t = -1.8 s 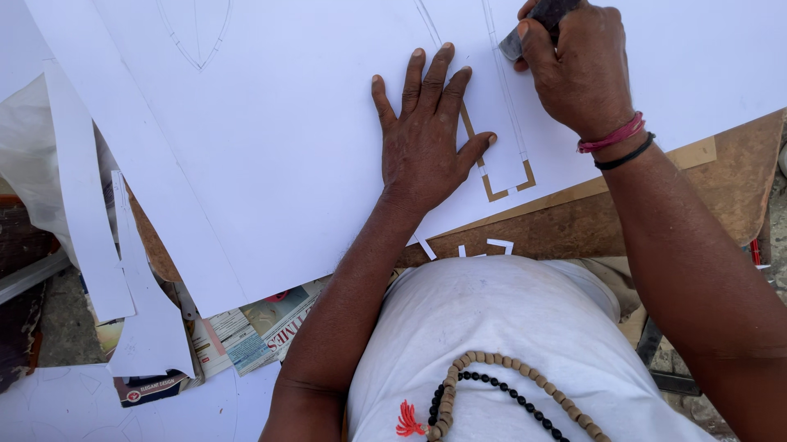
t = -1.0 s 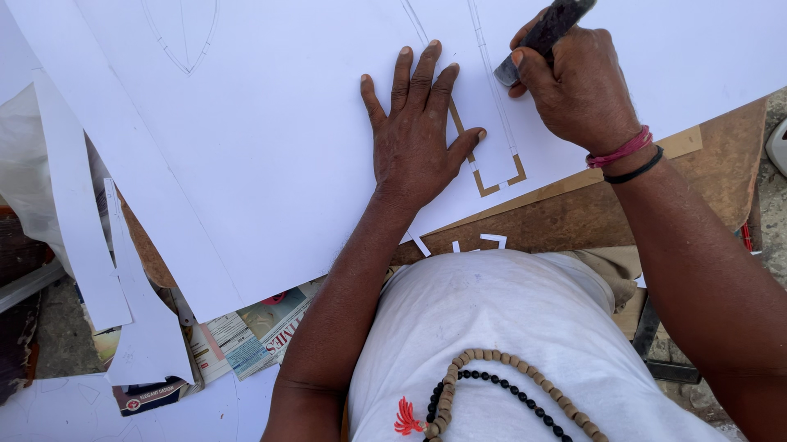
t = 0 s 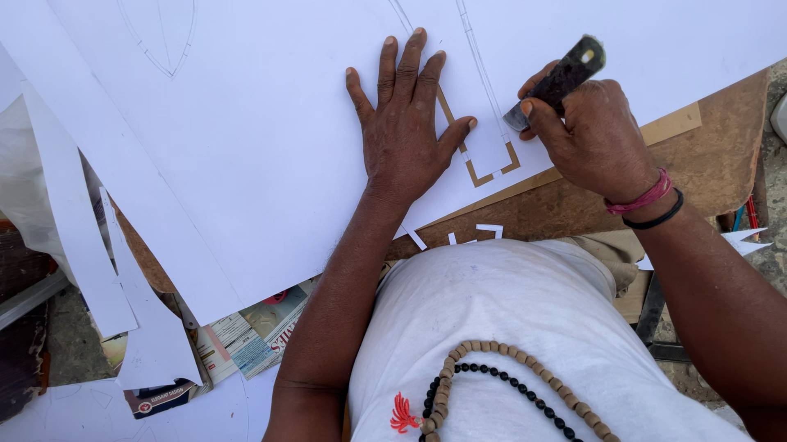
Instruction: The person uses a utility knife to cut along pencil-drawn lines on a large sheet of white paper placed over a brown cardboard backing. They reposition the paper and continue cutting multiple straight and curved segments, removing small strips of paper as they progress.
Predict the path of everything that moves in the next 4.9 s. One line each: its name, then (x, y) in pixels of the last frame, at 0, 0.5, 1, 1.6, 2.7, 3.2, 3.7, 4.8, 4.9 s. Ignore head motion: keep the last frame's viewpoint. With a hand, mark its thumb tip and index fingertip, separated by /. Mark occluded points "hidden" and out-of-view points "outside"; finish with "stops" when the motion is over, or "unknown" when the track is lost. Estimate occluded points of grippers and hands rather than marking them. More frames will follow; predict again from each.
black flat utility knife: (556, 83) (560, 98) (576, 116) (558, 133) hidden (469, 11) outside (556, 119) (571, 113)
thin straight white paper strip: hidden hidden hidden hidden hidden hidden hidden (484, 87) (498, 105)
left hand: (471, 124)/(438, 56) (470, 126)/(436, 57) (475, 120)/(440, 51) (477, 117)/(442, 50) (477, 120)/(444, 52) (474, 121)/(442, 54) (473, 122)/(440, 53) (466, 126)/(441, 57) (462, 122)/(455, 59)
right hand: (523, 102)/(524, 104) (531, 117)/(529, 117) (537, 124)/(520, 120) (554, 135)/(515, 125) unknown

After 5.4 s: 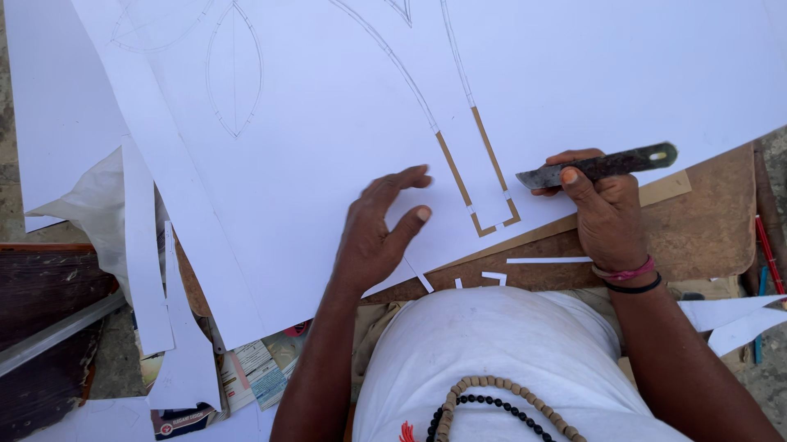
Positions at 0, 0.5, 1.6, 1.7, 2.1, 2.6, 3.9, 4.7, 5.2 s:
black flat utility knife: (598, 167) hidden hidden hidden (501, 36) (463, 22) (751, 221) (544, 222) (469, 173)
large white sheet with pencil pattern: (406, 104) (417, 108) (432, 123) (433, 124) (433, 124) (433, 124) (440, 130) (389, 21) outside
brown cardboard backing: (559, 226) (559, 226) hidden hidden hidden hidden hidden (495, 179) (510, 143)
left hand: (436, 218)/(434, 176) (440, 282)/(442, 222) (427, 228)/(425, 192) (419, 185)/(411, 150) (424, 111)/(400, 73) (425, 117)/(402, 81) (478, 282)/(487, 255) (412, 65)/(415, 56) (418, 53)/(427, 36)
right hand: (566, 170)/(548, 165) (747, 80)/(736, 89) unknown

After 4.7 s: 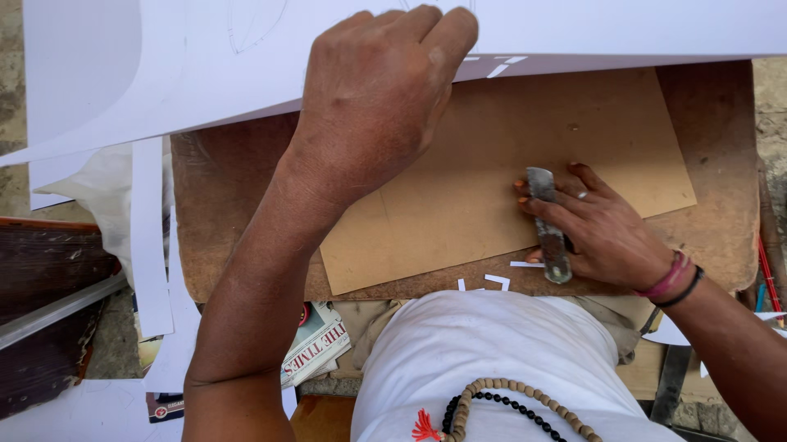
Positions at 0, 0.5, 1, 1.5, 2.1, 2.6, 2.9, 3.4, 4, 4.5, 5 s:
black flat utility knife: (548, 225) (478, 172) (684, 133) (595, 195) (726, 210) (571, 33) outside outside outside outside outside
large white sheet with pencil pattern: (412, 18) outside (424, 1) (448, 7) (453, 71) (453, 107) stops
brown cardboard backing: (504, 178) (521, 144) (550, 137) (525, 163) hidden hidden hidden hidden hidden hidden hidden
left hand: (433, 61)/(438, 52) (441, 49)/(450, 33) (443, 72)/(454, 72) (449, 129)/(457, 121) (483, 258)/(477, 250) (481, 228)/(473, 207) (425, 91)/(397, 39) (431, 116)/(410, 69) (450, 129)/(417, 74) stops
right hand: (529, 256)/(525, 202) (444, 202)/(473, 138) (621, 165)/(650, 78) (539, 221)/(594, 166) (658, 208)/(700, 166) (567, 44)/outside outside outside (451, 10)/(458, 21) (456, 16)/(461, 23) (435, 8)/(439, 9)

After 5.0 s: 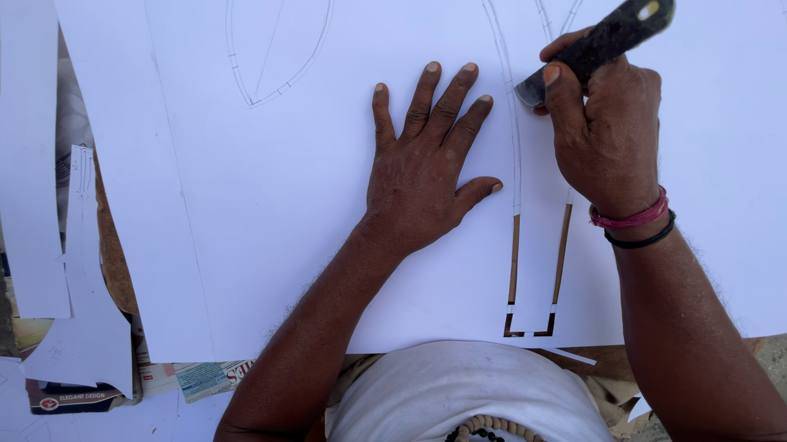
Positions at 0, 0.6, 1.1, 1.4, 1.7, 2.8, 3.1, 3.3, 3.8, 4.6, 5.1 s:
black flat utility knife: (595, 48) (594, 63) (601, 94) (601, 115) (600, 135) (592, 194) (631, 181) (619, 91) (598, 60) (573, 79) (588, 104)
right hand: (554, 60)/(551, 56) (543, 80)/(550, 78) (551, 109)/(551, 110) (550, 130)/(551, 127) (550, 148)/(548, 144) (544, 201)/(545, 196) (572, 177)/(563, 176) (563, 97)/(558, 104) (549, 73)/(543, 72) (531, 92)/(540, 90) (536, 119)/(543, 113)

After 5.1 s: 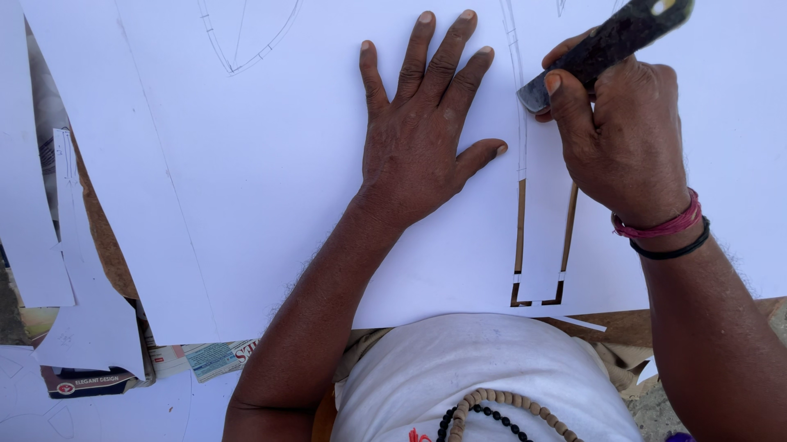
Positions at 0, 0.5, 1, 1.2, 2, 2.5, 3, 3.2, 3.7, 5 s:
black flat utility knife: (605, 49) (608, 80) (607, 111) (604, 128) (622, 163) (605, 173) (573, 168) (582, 169) outside outside
right hand: (547, 70)/(553, 64) (549, 103)/(555, 104) (546, 132)/(553, 124) (545, 145)/(552, 136) (564, 169)/(562, 161) (551, 176)/(545, 166) (572, 175)/(538, 157) (578, 176)/(539, 155) (559, 26)/(548, 16) (549, 15)/(541, 8)

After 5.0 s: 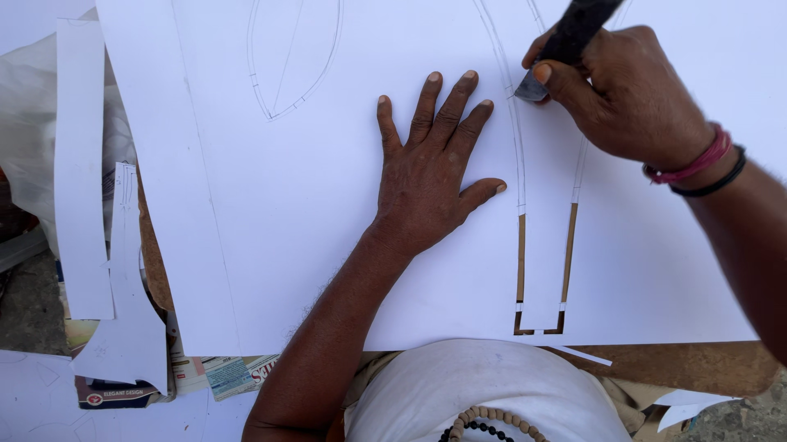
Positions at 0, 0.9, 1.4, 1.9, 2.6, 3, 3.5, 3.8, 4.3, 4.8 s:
black flat utility knife: (569, 37) (661, 215) (678, 200) (681, 200) (780, 53) (706, 39) (680, 42) (648, 50) (654, 52) (660, 60)
thin slightly curved white paper strip: (519, 150) (519, 150) (528, 252) (542, 331) (220, 36) stops
left hand: (500, 189)/(483, 108) (492, 217)/(506, 174) (505, 222)/(514, 220) (517, 316)/(508, 307) (542, 176)/(563, 92) (545, 156)/(564, 58) (541, 163)/(559, 60) (540, 167)/(559, 62) (538, 162)/(557, 57) (534, 151)/(553, 46)
right hand: (541, 75)/(535, 68) (606, 217)/(590, 205) (629, 200)/(617, 189) (635, 200)/(624, 186) (729, 65)/(708, 54) (675, 46)/(663, 43) (667, 37)/(654, 38) (651, 34)/(637, 43) (641, 48)/(628, 55) (622, 64)/(618, 66)

